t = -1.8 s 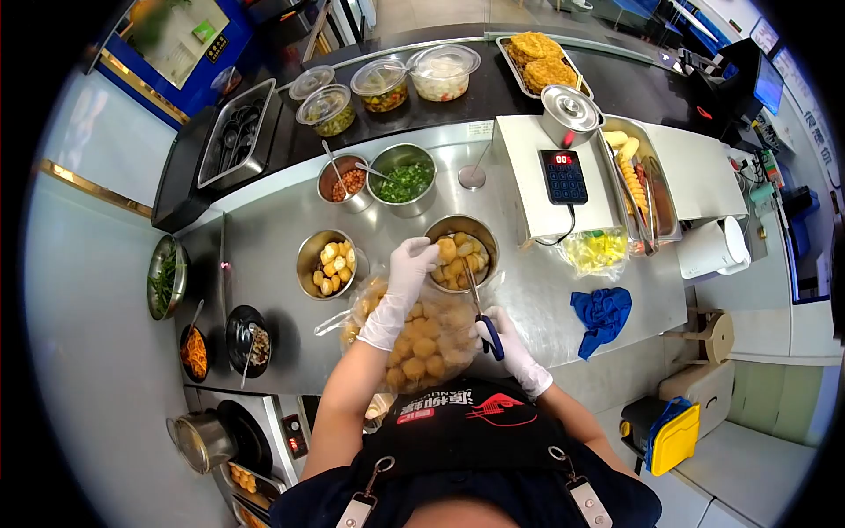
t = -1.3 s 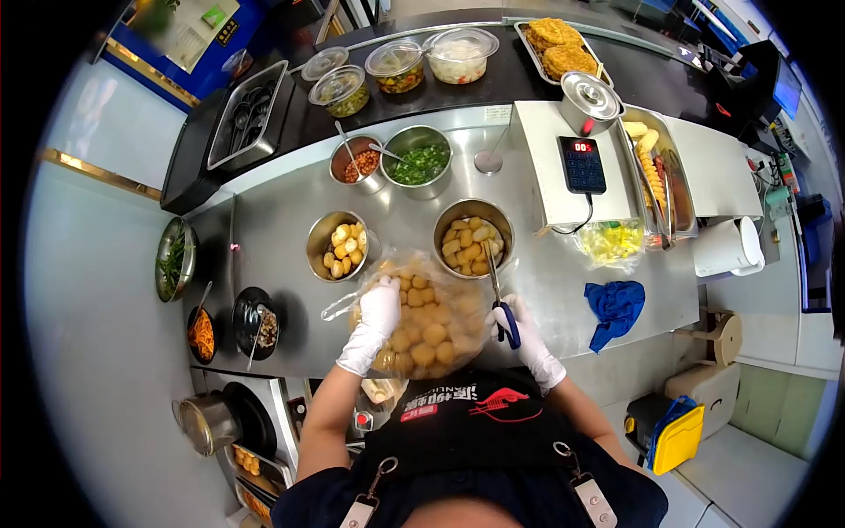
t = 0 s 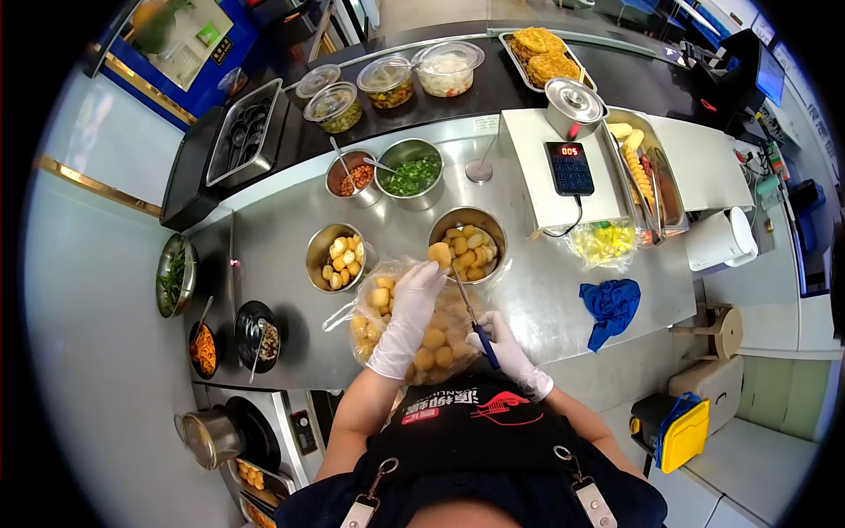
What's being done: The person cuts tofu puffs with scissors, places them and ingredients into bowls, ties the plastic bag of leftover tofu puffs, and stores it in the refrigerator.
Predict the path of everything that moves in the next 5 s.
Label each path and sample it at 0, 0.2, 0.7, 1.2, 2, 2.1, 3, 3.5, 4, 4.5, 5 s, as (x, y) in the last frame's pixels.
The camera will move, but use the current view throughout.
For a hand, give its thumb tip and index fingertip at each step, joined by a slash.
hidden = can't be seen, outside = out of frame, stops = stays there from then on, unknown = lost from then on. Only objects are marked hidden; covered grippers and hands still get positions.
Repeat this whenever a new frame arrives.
blue-handled scissors: (474, 321) (475, 320) (472, 314) (475, 307) (465, 310) (464, 313) (475, 299) (477, 299) (471, 309) (468, 316) (470, 308)
golden tofu puff: (440, 255) (446, 257) (457, 267) (459, 263) hidden hidden hidden hidden hidden hidden hidden
golden tofu puff: hidden hidden hidden hidden (394, 287) (406, 273) (453, 247) hidden hidden hidden hidden
golden tofu puff: hidden hidden hidden hidden hidden hidden hidden hidden (393, 286) (430, 264) (456, 267)
left hand: (432, 264)/(435, 259) (439, 267)/(440, 264) (451, 275)/(449, 275) (459, 270)/(457, 270) (388, 290)/(385, 286) (400, 276)/(395, 274) (446, 246)/(442, 238) (377, 288)/(374, 287) (388, 290)/(385, 285) (421, 264)/(418, 257) (447, 269)/(447, 265)
right hand: (468, 337)/(479, 325) (467, 335)/(478, 325) (465, 326)/(475, 319) (473, 315)/(475, 316) (461, 323)/(469, 314) (459, 330)/(468, 318) (470, 308)/(477, 307) (475, 308)/(478, 304) (468, 321)/(474, 313) (463, 338)/(473, 319) (465, 323)/(472, 312)

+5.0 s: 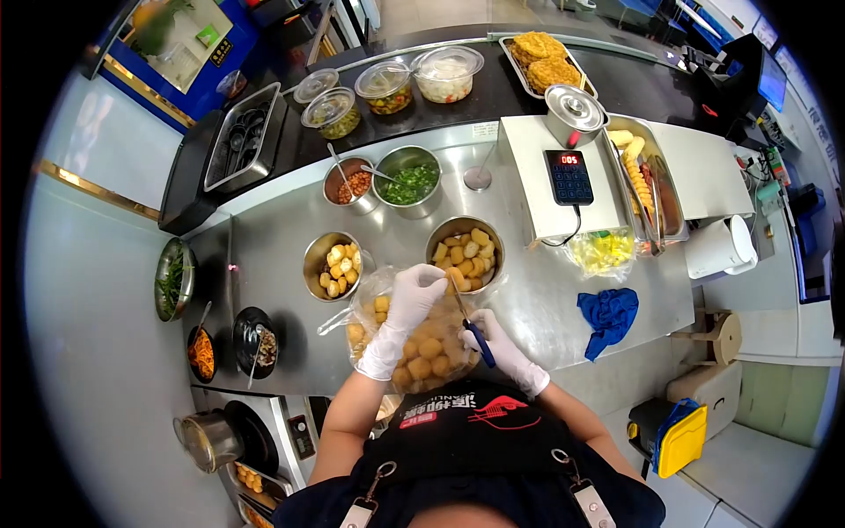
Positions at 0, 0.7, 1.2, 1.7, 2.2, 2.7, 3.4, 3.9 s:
blue-handled scissors: (466, 319) (487, 305) (467, 318) (466, 326) (473, 323) (469, 317) stops
golden tofu puff: hidden hidden (399, 288) (418, 264) hidden hidden hidden hidden
left hand: (444, 281)/(444, 276) (399, 275)/(400, 282) (401, 290)/(394, 282) (410, 275)/(409, 268) (436, 270)/(447, 269) (447, 275)/(451, 277) (441, 274)/(444, 278) (377, 305)/(384, 300)
right hand: (461, 335)/(469, 324) (482, 313)/(486, 310) (466, 327)/(469, 324) (460, 339)/(470, 329) (467, 338)/(474, 324) (466, 328)/(468, 319) (472, 318)/(476, 316) (470, 321)/(471, 321)

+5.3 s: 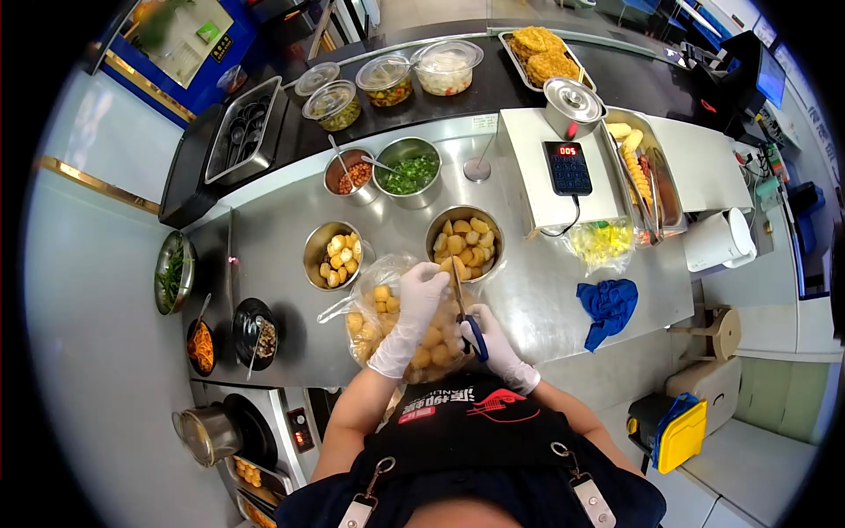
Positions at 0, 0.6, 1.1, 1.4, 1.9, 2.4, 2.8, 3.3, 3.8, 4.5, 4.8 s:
blue-handled scissors: (463, 314) (480, 301) (471, 309) (459, 321) (465, 318) (468, 307) (481, 300) (468, 309) (460, 319) (464, 310) (466, 302)
golden tofu puff: hidden hidden (396, 283) (406, 266) (440, 264) (452, 262) hidden hidden hidden hidden hidden
golden tofu puff: hidden hidden hidden hidden hidden hidden hidden (402, 283) (429, 254) (446, 249) (446, 257)
left hand: (446, 274)/(444, 271) (392, 297)/(387, 299) (394, 285)/(390, 281) (398, 272)/(400, 264) (429, 265)/(431, 262) (443, 263)/(443, 262) (398, 256)/(402, 261) (408, 282)/(400, 281) (422, 257)/(423, 254) (442, 260)/(441, 261) (451, 269)/(449, 267)
right hand: (460, 324)/(464, 316) (477, 309)/(479, 306) (468, 317)/(471, 313) (454, 335)/(461, 322) (459, 333)/(465, 318) (463, 318)/(470, 311) (476, 307)/(480, 307) (463, 320)/(468, 312) (454, 338)/(464, 320) (458, 321)/(466, 309) (459, 312)/(466, 303)

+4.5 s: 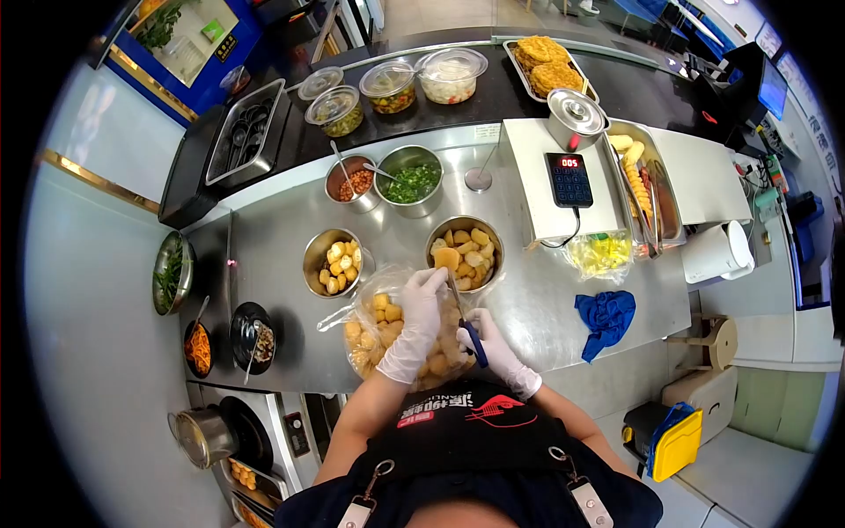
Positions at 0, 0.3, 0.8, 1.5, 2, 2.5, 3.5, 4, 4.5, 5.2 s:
blue-handled scissors: (463, 321) (466, 313) (473, 305) (465, 319) (465, 329) (467, 319) (488, 305) (485, 317) (478, 323) (478, 317)
golden tofu puff: hidden hidden hidden hidden hidden hidden hidden (452, 256) (460, 262) (464, 272)
left hand: (442, 271)/(441, 272) (451, 280)/(449, 278) (437, 276)/(439, 273) (404, 313)/(402, 302) (428, 267)/(430, 265) (452, 277)/(450, 278) (414, 300)/(412, 289) (439, 263)/(443, 255) (454, 273)/(453, 273) (461, 280)/(459, 279)
right hand: (457, 331)/(465, 320) (459, 323)/(466, 314) (469, 311)/(476, 310) (462, 327)/(464, 324) (458, 346)/(468, 327) (462, 329)/(466, 320) (485, 313)/(484, 313) (481, 327)/(485, 322) (469, 337)/(479, 322) (471, 328)/(477, 318)

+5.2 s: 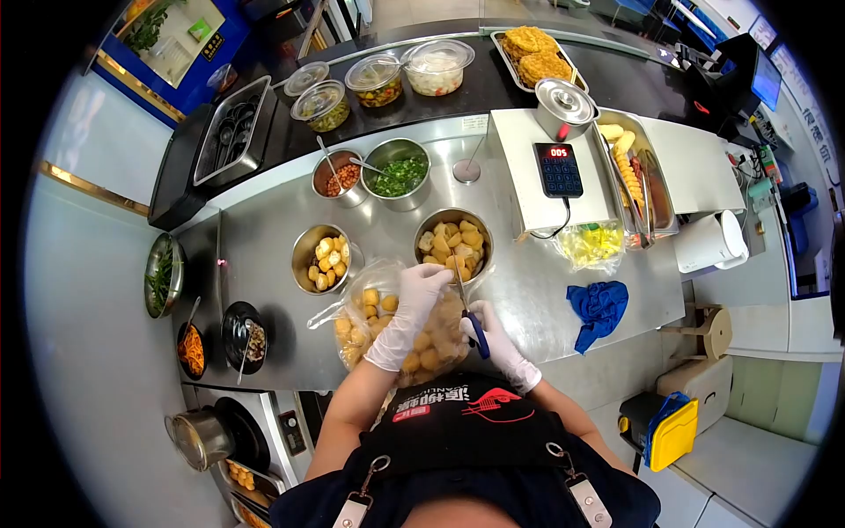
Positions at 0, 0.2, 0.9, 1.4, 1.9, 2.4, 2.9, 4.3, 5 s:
blue-handled scissors: (467, 310) (468, 309) (498, 305) (491, 304) (512, 300) (517, 306) (516, 301) (454, 325) (457, 316)
golden tofu puff: hidden hidden hidden hidden hidden hidden hidden (406, 267) (444, 268)
left hand: (449, 273)/(448, 272) (450, 269)/(449, 270) (389, 299)/(388, 297) (403, 351)/(394, 346) (440, 267)/(427, 264) (436, 246)/(430, 239) (400, 321)/(398, 317) (403, 269)/(395, 261) (436, 271)/(431, 267)
right hand: (460, 322)/(467, 311) (463, 321)/(468, 311) (495, 313)/(498, 312) (486, 314)/(490, 306) (499, 314)/(511, 299) (506, 318)/(516, 306) (505, 312)/(514, 297) (445, 342)/(454, 323) (449, 329)/(456, 315)

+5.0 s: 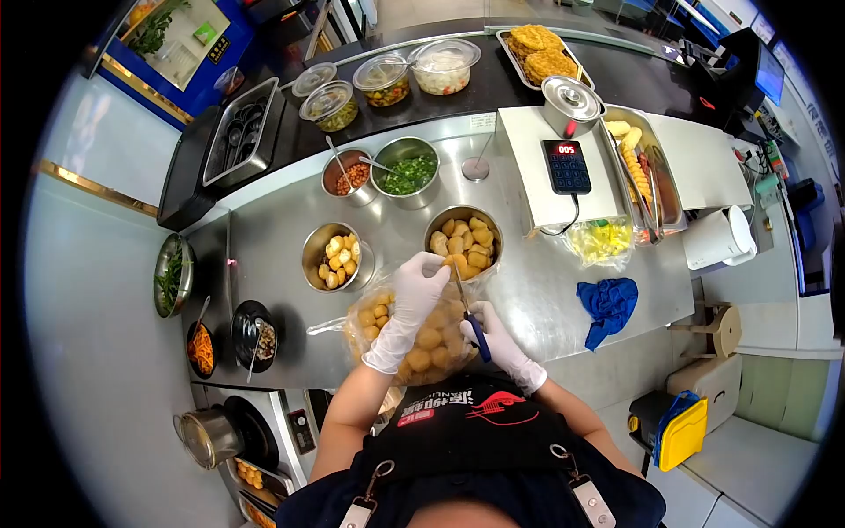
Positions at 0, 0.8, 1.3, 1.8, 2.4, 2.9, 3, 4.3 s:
blue-handled scissors: (467, 313) (484, 304) (467, 316) (468, 319) (472, 308) (483, 302) (479, 304) (471, 310)
golden tofu puff: hidden hidden (405, 295) (442, 253) (454, 258) hidden hidden hidden
left hand: (446, 267)/(442, 263) (393, 299)/(389, 302) (404, 297)/(402, 290) (436, 258)/(435, 251) (452, 261)/(450, 254) (409, 314)/(410, 307) (419, 334)/(419, 324) (446, 265)/(446, 264)
right hand: (460, 325)/(467, 311) (479, 312)/(481, 307) (461, 327)/(467, 317) (459, 333)/(468, 315) (467, 320)/(472, 311) (479, 309)/(479, 303) (476, 312)/(476, 306) (462, 323)/(471, 309)

